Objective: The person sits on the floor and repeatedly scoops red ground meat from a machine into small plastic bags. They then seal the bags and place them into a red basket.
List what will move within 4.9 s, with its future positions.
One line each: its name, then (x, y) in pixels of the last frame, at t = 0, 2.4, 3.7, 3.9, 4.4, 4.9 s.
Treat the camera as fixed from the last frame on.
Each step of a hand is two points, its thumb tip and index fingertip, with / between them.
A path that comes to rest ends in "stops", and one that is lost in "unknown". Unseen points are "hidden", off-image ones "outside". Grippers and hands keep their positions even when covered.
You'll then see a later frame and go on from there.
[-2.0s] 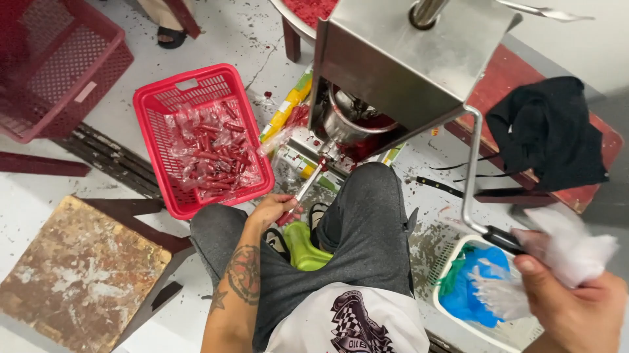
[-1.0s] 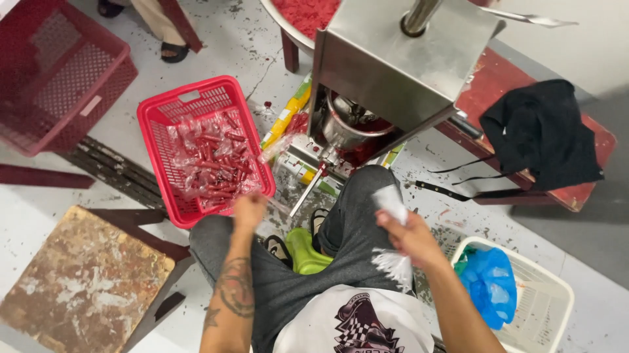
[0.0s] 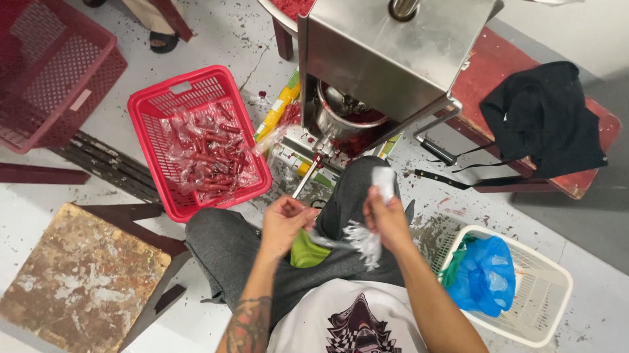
metal crank with black grip: (423, 135) (575, 92) (413, 152) stops
bundle of small clear plastic bags: (375, 216) (606, 176) (362, 228) (360, 226) (375, 214) (376, 215)
small clear plastic bag: (316, 234) (283, 216) hidden hidden hidden hidden
small clear plastic bag: hidden hidden (340, 214) (343, 209) (283, 230) (267, 209)
left hand: (315, 212)/(302, 211) (291, 209)/(295, 209) (339, 209)/(334, 201) (335, 204)/(341, 197) (282, 217)/(280, 213) (268, 217)/(272, 213)
right hand: (374, 183)/(365, 207) outside (347, 218)/(353, 225) (345, 213)/(352, 222) (367, 191)/(363, 200) (368, 191)/(363, 199)

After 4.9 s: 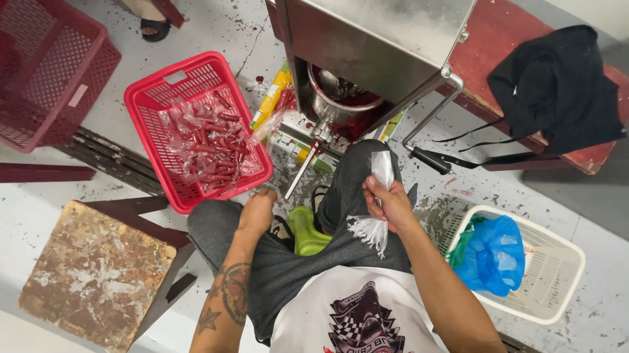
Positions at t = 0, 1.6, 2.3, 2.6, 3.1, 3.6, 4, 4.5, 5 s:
metal crank with black grip: (415, 133) (501, 28) (441, 111) (414, 148) (414, 148) (414, 148) (414, 148) (414, 148) (553, 45)
bundle of small clear plastic bags: (377, 201) (537, 65) (443, 174) (399, 225) (338, 225) (370, 219) (373, 218) (456, 192) (618, 96)
small clear plastic bag: (269, 198) (286, 203) (283, 206) (247, 173) hidden hidden hidden hidden hidden
small clear plastic bag: hidden hidden hidden hidden (315, 203) (301, 219) (266, 200) (301, 180) (302, 169)
left hand: (270, 205)/(274, 201) (293, 190)/(296, 194) (292, 198)/(296, 195) (260, 179)/(251, 172) (317, 202)/(310, 196) (293, 202)/(283, 200) (269, 207)/(271, 203) (305, 173)/(305, 181) (310, 171)/(308, 178)
right hand: (369, 177)/(365, 185) (551, 18)/(540, 37) unknown

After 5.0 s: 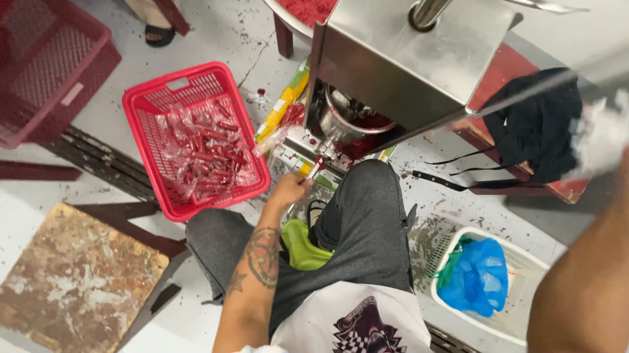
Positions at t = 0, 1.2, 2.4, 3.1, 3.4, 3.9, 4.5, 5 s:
metal crank with black grip: (545, 86) (428, 145) (475, 109) (475, 109) (475, 109) (447, 133) (494, 195) (495, 199)
bundle of small clear plastic bags: (602, 135) (449, 194) (357, 228) (389, 216) (393, 217) (463, 173) (548, 276) (563, 263)
small clear plastic bag: (304, 184) (280, 223) hidden hidden hidden hidden hidden hidden
small clear plastic bag: hidden hidden (333, 213) (269, 212) (287, 211) (300, 193) (285, 220) (280, 224)
left hand: (312, 186)/(309, 194) (291, 215)/(292, 209) (329, 210)/(329, 207) (266, 221)/(271, 214) (294, 210)/(289, 215) (299, 193)/(299, 194) (292, 206)/(296, 208) (289, 210)/(292, 215)
right hand: (580, 147)/(576, 146) (444, 171)/(444, 182) (343, 215)/(344, 220) (381, 196)/(374, 200) (394, 192)/(385, 194) (452, 152)/(450, 162) (574, 247)/(566, 224) (564, 251)/(566, 212)

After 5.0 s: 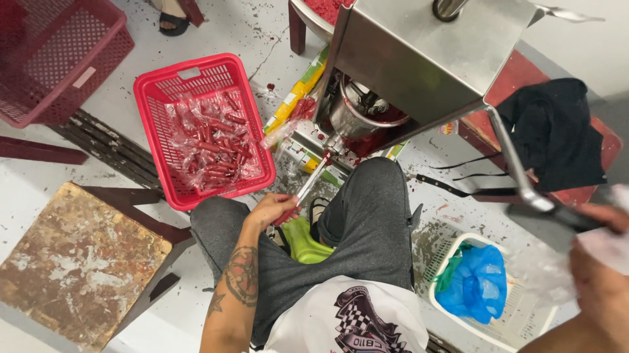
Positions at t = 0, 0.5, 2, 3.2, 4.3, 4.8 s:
metal crank with black grip: (521, 181) (474, 127) (474, 127) (474, 127) (549, 146) (556, 146)
bundle of small clear plastic bags: (575, 260) (419, 238) (354, 218) (464, 182) (590, 210) (592, 215)
small clear plastic bag: hidden hidden (330, 202) (297, 200) (301, 189) (291, 208)
left hand: (298, 199)/(299, 205) (295, 206)/(299, 198) (322, 195)/(324, 190) (302, 200)/(300, 207) (316, 173)/(307, 188) (301, 194)/(302, 196)
right hand: (577, 247)/(581, 210) (407, 219)/(405, 221) (350, 198)/(342, 202) (450, 175)/(449, 171) outside unknown

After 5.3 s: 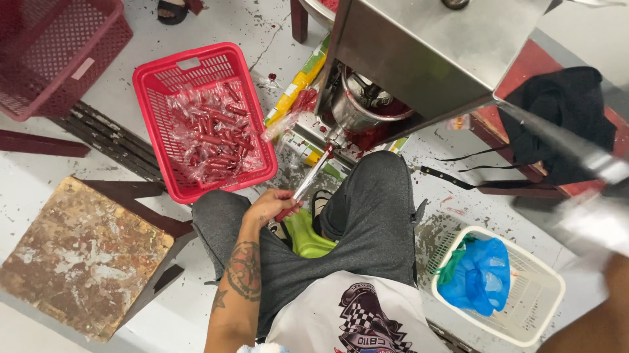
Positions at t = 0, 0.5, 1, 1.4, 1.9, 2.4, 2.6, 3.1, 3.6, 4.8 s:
metal crank with black grip: (570, 145) (438, 141) (438, 141) (438, 141) (438, 141) (438, 141) (438, 141) (433, 169) (556, 42) hidden
bundle of small clear plastic bags: (599, 224) (422, 232) (369, 240) (361, 235) (391, 221) (391, 219) (391, 219) (444, 225) (577, 88) hidden
small clear plastic bag: (287, 209) (240, 168) hidden hidden hidden hidden hidden hidden hidden hidden
small clear plastic bag: hidden hidden (340, 204) (339, 198) (304, 225) (275, 198) (290, 201) (306, 170) (298, 195) (288, 207)
left hand: (298, 202)/(301, 197) (244, 170)/(239, 167) (338, 207)/(329, 203) (336, 199)/(338, 193) (302, 206)/(298, 197) (273, 206)/(279, 198) (289, 205)/(292, 200) (313, 170)/(308, 171) (308, 183)/(311, 187) (298, 201)/(300, 196)
right hand: (605, 260)/(615, 251) (417, 206)/(408, 216) (356, 215)/(354, 219) (350, 213)/(347, 213) (394, 190)/(381, 190) (396, 187)/(381, 190) (396, 188)/(382, 191) (450, 222)/(452, 208) (598, 57)/(609, 33) unknown

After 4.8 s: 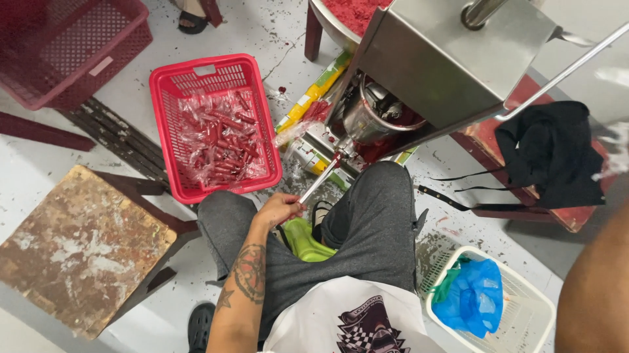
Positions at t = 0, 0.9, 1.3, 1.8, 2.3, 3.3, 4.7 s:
metal crank with black grip: hidden (583, 68) (583, 68) (583, 68) (583, 68) (583, 68) (534, 76)
bundle of small clear plastic bags: hidden (368, 245) (372, 244) (361, 241) (361, 239) (402, 214) (578, 117)
small clear plastic bag: hidden hidden hidden (346, 221) (345, 214) (287, 212) (309, 188)
left hand: (303, 204)/(305, 200) (334, 198)/(347, 198) (350, 230)/(357, 198) (349, 220)/(336, 215) (345, 214)/(339, 207) (285, 207)/(286, 206) (309, 191)/(308, 201)

